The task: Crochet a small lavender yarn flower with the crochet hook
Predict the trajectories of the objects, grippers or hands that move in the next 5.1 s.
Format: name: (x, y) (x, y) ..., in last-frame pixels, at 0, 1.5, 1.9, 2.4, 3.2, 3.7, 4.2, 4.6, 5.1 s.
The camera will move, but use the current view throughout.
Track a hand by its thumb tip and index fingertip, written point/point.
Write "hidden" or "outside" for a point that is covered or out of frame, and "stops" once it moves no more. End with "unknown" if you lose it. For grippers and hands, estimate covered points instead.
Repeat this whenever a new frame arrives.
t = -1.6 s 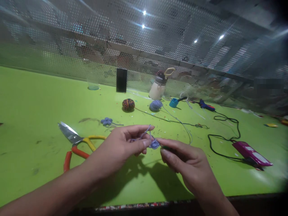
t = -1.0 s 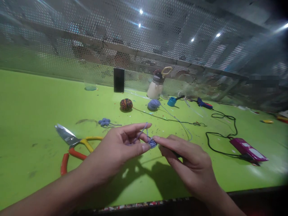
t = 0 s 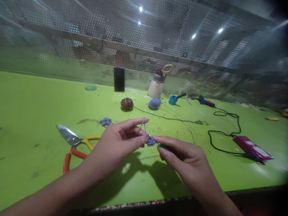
small lavender crochet piece: (151, 142) hidden hidden (181, 175) (154, 142) (150, 146) (150, 141) (149, 139) (149, 137)
green-handled crochet hook: (160, 145) hidden hidden hidden hidden hidden (158, 140) (158, 139) (157, 137)
left hand: (153, 137)/(150, 120) (126, 109)/(129, 119) (116, 106)/(122, 87) (97, 100)/(107, 77) (98, 104)/(106, 132) (126, 121)/(123, 145) (150, 144)/(156, 126) (147, 136)/(151, 120) (150, 137)/(152, 122)

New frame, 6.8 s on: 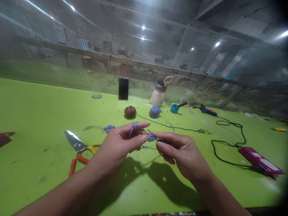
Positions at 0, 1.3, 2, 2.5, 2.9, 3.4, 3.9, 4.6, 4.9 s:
left hand: (151, 136)/(150, 125) (153, 142)/(151, 125) (148, 137)/(150, 126) (152, 139)/(152, 128) (149, 139)/(152, 129) (148, 140)/(152, 127) (152, 140)/(152, 128) (149, 141)/(151, 127) (148, 137)/(151, 127)
right hand: (158, 145)/(152, 134) (156, 145)/(150, 135) (156, 146)/(150, 137) stops

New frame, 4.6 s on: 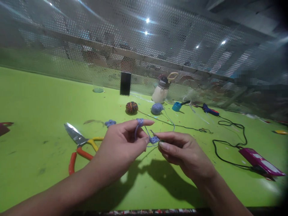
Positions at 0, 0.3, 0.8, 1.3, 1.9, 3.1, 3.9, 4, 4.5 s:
right hand: (161, 146)/(155, 136) (160, 145)/(153, 135) (160, 145)/(153, 135) (159, 145)/(152, 134) (155, 144)/(147, 135) (155, 140)/(150, 134) (159, 145)/(155, 138) (160, 145)/(155, 139) (163, 145)/(158, 140)

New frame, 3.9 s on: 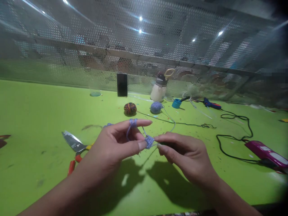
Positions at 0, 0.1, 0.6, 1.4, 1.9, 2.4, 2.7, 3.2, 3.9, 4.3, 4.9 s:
small lavender crochet piece: (149, 142) (149, 143) (149, 143) (150, 140) (151, 140) (156, 138) (155, 139) stops
left hand: (152, 141)/(151, 123) (151, 141)/(151, 123) (152, 141)/(151, 124) (150, 140)/(143, 135) (154, 138)/(144, 117) (154, 136)/(143, 113) (157, 138)/(144, 113) (157, 141)/(146, 116) (154, 136)/(142, 114) (156, 138)/(143, 111) (154, 141)/(144, 112)
right hand: (158, 148)/(153, 141) (159, 147)/(153, 142) (163, 148)/(156, 143) (161, 150)/(155, 144) (158, 146)/(151, 130) (163, 144)/(155, 131) (161, 145)/(153, 132) (158, 147)/(151, 133) (158, 147)/(151, 131) (161, 147)/(154, 132) (161, 148)/(153, 132)

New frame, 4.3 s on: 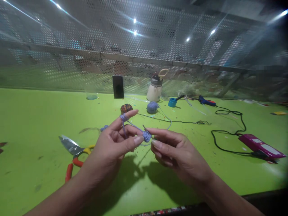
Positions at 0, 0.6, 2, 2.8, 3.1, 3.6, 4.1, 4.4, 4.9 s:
left hand: (147, 136)/(137, 111) (146, 138)/(137, 112) (147, 140)/(139, 114) (145, 139)/(140, 114) (147, 141)/(134, 107) (148, 142)/(137, 111) (148, 139)/(132, 109) (145, 137)/(134, 113) (146, 140)/(138, 111)

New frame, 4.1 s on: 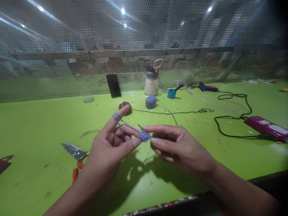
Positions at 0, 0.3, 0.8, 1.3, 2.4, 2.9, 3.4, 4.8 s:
left hand: (145, 137)/(127, 107) (142, 136)/(129, 111) (142, 139)/(132, 109) (144, 142)/(133, 108) (145, 138)/(133, 110) (144, 140)/(134, 112) stops
right hand: (151, 142)/(142, 129) (148, 141)/(140, 129) (150, 143)/(140, 131) (149, 143)/(140, 131) (148, 142)/(138, 129) (147, 140)/(141, 131) (147, 139)/(148, 135) (145, 137)/(145, 135)

